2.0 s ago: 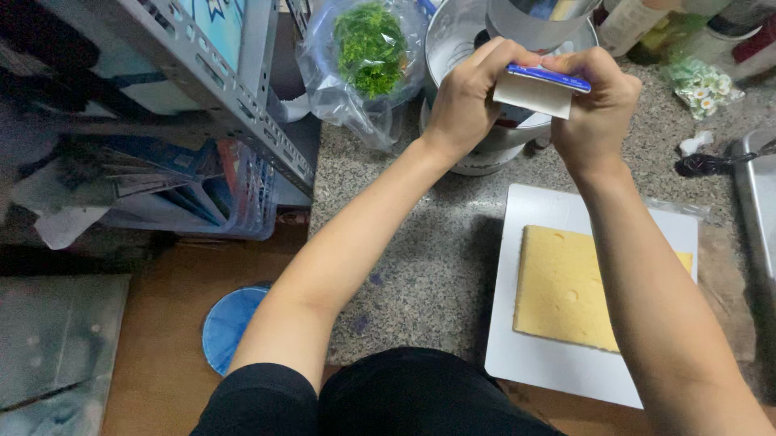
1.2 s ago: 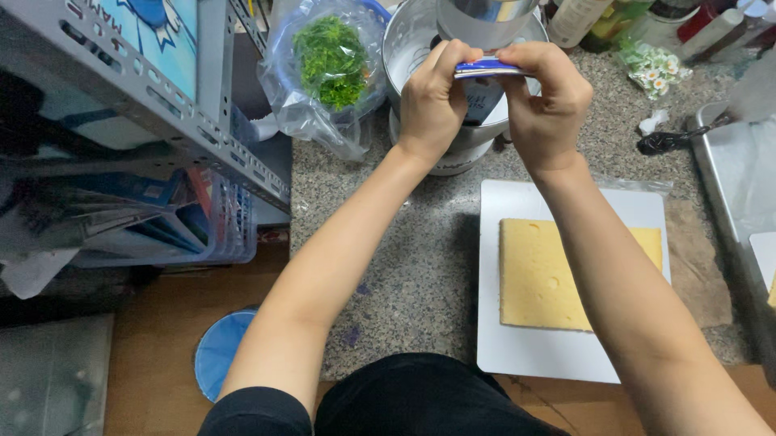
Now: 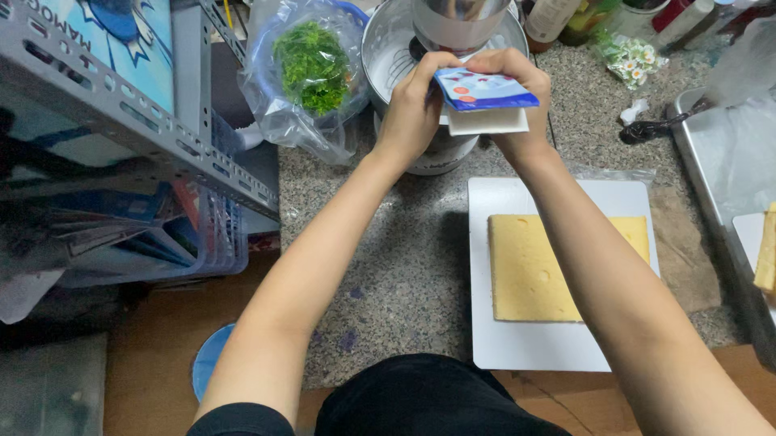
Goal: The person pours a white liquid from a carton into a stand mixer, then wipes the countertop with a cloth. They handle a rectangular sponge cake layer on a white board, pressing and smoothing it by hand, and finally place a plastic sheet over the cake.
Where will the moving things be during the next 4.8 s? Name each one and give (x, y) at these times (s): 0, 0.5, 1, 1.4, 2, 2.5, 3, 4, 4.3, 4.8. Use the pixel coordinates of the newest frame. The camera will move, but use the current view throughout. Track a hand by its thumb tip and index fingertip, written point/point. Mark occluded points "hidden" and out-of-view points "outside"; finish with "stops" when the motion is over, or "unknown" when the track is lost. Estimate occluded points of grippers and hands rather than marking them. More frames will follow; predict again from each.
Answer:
blue whipping cream carton: (483, 94) (485, 108) (495, 96) (498, 81) (501, 86) (496, 58) (519, 146) (319, 292) outside outside
left hand: (440, 86)/(451, 64) (446, 95)/(455, 81) (444, 85)/(453, 67) (430, 85)/(433, 72) (450, 71)/(444, 60) (452, 84)/(441, 72) (384, 158)/(379, 136) (348, 306)/(368, 291) (206, 435)/(255, 397) outside
right hand: (463, 83)/(474, 69) (460, 100)/(471, 84) (466, 88)/(468, 91) (465, 76)/(465, 75) (451, 76)/(463, 69) (458, 91)/(473, 62) (495, 113)/(495, 96) (382, 217)/(379, 208) (260, 397)/(238, 383) (230, 430)/(204, 409)

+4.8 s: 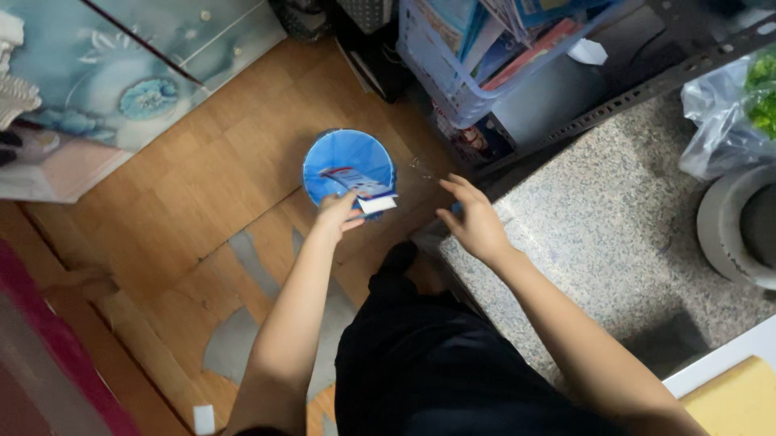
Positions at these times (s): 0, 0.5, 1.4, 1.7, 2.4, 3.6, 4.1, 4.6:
left hand: (354, 194)/(348, 193) (576, 186)/(585, 166) outside outside outside (718, 420)/(741, 408) outside outside
right hand: (440, 214)/(444, 182) (617, 229)/(629, 216) outside outside outside outside outside outside

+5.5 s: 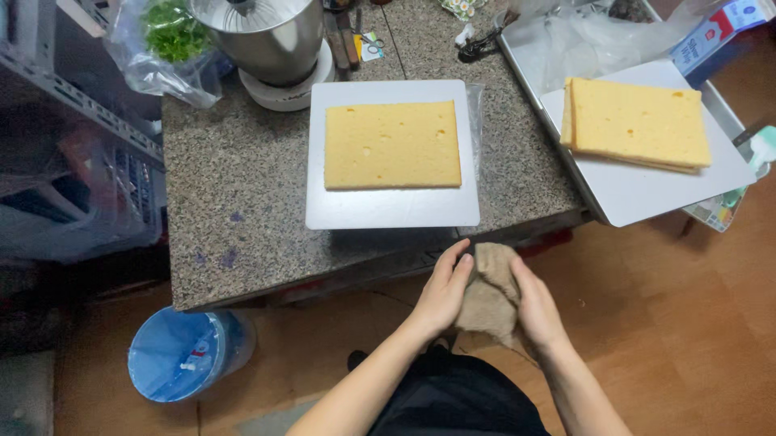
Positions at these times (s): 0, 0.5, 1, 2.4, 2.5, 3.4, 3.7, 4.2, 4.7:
brown cloth: (490, 294) (359, 283) (297, 263) (278, 284) (276, 282) (323, 311) (344, 321) (349, 322) (406, 313)
left hand: (467, 258)/(468, 242) (368, 264)/(395, 244) (315, 263)/(327, 243) (266, 291)/(257, 267) (259, 294)/(254, 269) (278, 285)/(308, 257) (310, 292)/(326, 265) (323, 287)/(351, 273) (394, 272)/(422, 272)
right hand: (519, 262)/(491, 259) (384, 254)/(378, 236) (320, 230)/(313, 223) (278, 277)/(263, 258) (268, 304)/(248, 277) (265, 281)/(255, 268) (295, 269)/(289, 251) (343, 319)/(318, 275) (414, 332)/(392, 281)

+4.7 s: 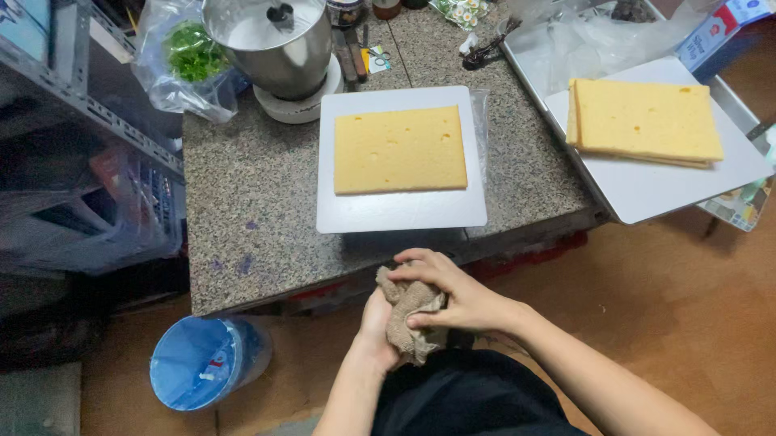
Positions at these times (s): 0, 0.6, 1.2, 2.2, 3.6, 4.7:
brown cloth: (410, 312) (545, 245) (528, 159) (531, 147) stops
white square cake board: (400, 159) (400, 159) (400, 159) (398, 151) (399, 141) (399, 124)
rectangular sponge cake layer: (399, 150) (399, 150) (399, 150) (397, 145) (397, 134) (399, 120)
left hand: (397, 272)/(424, 272) (478, 237)/(483, 240) (352, 203)/(354, 198) (321, 166)/(324, 170) (323, 169)/(326, 173) (356, 134)/(346, 133)
right hand: (416, 327)/(393, 278) (571, 219)/(567, 220) (524, 175)/(525, 165) (467, 133)/(462, 142) (465, 117)/(465, 126) (444, 102)/(446, 97)

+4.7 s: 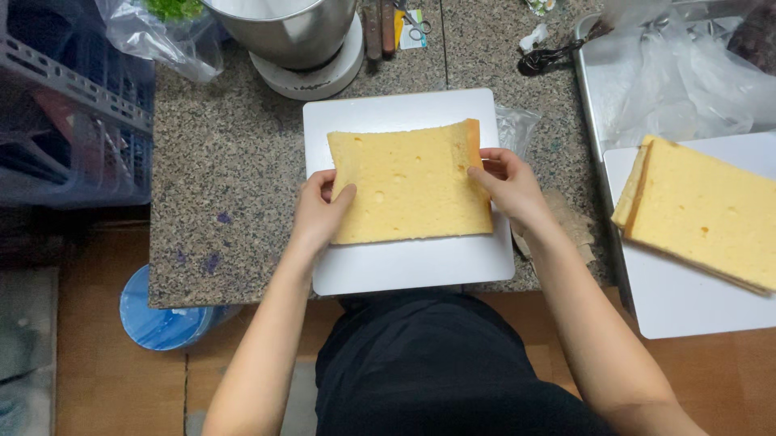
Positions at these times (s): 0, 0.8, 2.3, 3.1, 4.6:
left hand: (351, 189)/(341, 178) (341, 186)/(335, 173) (327, 182)/(317, 167) (428, 225)/(417, 158) (312, 198)/(298, 213)
right hand: (472, 171)/(477, 156) (476, 180)/(481, 161) (477, 159)/(483, 141) (431, 171)/(392, 164) (506, 174)/(510, 167)

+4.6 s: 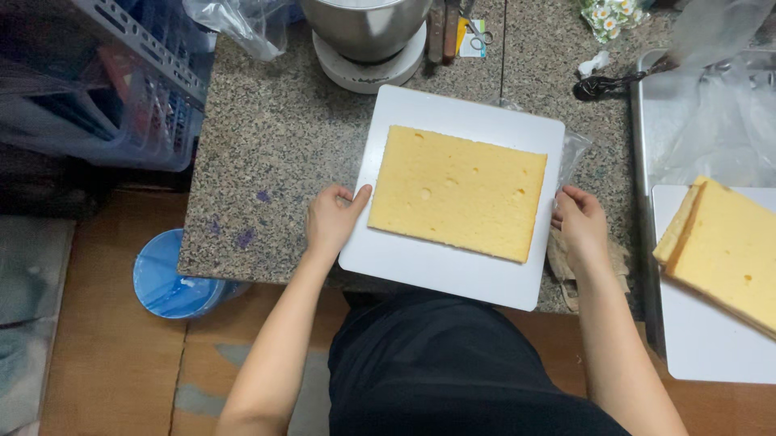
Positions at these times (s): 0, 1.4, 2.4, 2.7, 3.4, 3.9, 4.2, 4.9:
clear piping bag with dark filling: (635, 78) (635, 78) (635, 78) (635, 78) (646, 79) (683, 79) (623, 167) (490, 188)
left hand: (368, 191)/(350, 204) (324, 176)/(312, 170) (347, 149)/(353, 157) (350, 147)/(351, 146) (504, 224)/(506, 210) (557, 216)/(560, 207) (652, 179)/(618, 179) (493, 160)/(507, 176)
right hand: (562, 195)/(564, 188) (553, 197)/(539, 197) (545, 202)/(538, 200) (548, 206)/(541, 205) (626, 83)/(634, 74) (681, 86)/(695, 80) (622, 189)/(596, 198) (499, 250)/(490, 282)

